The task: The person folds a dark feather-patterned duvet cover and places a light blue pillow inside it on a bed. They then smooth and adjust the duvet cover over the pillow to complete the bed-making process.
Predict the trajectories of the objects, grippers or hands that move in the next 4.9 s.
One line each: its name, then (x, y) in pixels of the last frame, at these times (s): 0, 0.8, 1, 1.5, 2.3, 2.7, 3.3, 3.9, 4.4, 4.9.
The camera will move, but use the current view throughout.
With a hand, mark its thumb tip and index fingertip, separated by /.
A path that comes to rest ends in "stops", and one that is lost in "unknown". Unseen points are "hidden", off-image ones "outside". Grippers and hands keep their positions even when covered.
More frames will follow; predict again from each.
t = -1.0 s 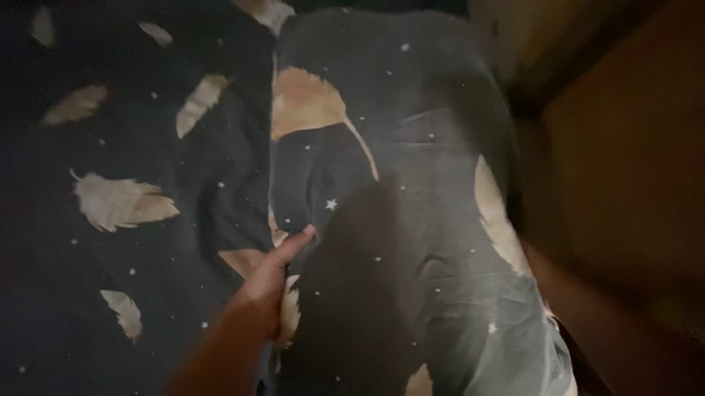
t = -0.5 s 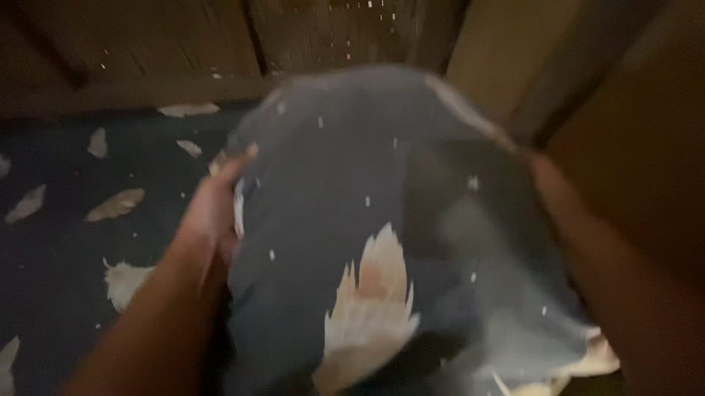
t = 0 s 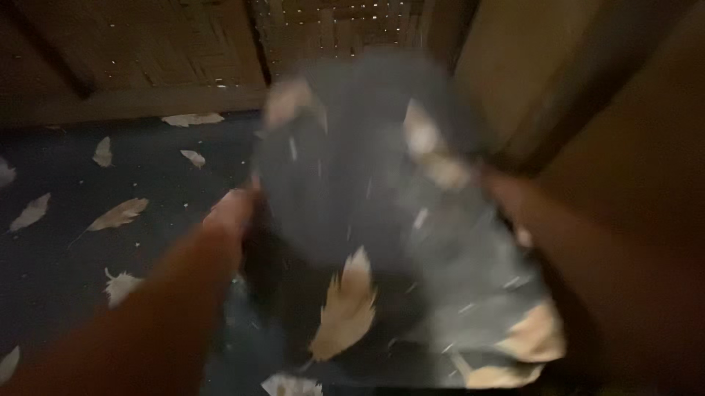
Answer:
dark feather-patterned pillow: (374, 187) (354, 188) (354, 193) (359, 208) (361, 208) (354, 206) (353, 209) (360, 201) (366, 204) (358, 219)
left hand: (265, 168)/(255, 197) (272, 296)/(274, 325) (310, 321)/(296, 293) (283, 374)/(288, 329) (239, 384)/(234, 382) (261, 383)/(265, 361) outside/(255, 353) (259, 322)/(241, 312) (270, 345)/(252, 324) (277, 346)/(252, 296)
right hand: (466, 204)/(475, 227) (466, 263)/(452, 296) (468, 261)/(456, 290) (487, 293)/(487, 318) (491, 327)/(501, 305) (490, 335)/(492, 335) (492, 348)/(498, 326) (488, 305)/(490, 308) (477, 299)/(496, 248) (410, 293)/(441, 252)

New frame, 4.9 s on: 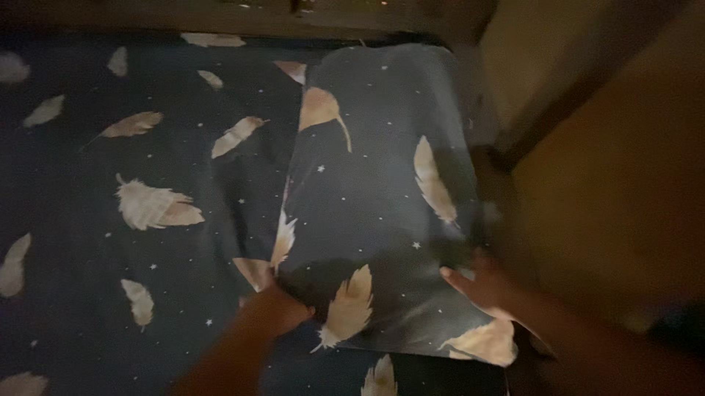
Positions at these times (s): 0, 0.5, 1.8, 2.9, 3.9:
dark feather-patterned pillow: (380, 204) (477, 97) stops
left hand: (320, 301)/(296, 254) (225, 291)/(216, 272) (155, 288)/(124, 275) (24, 309)/(36, 296) (17, 249)/(23, 256)
right hand: (441, 270)/(472, 237) (317, 245)/(325, 199) (279, 208)/(291, 180) (224, 237)/(238, 229) (159, 237)/(182, 228)

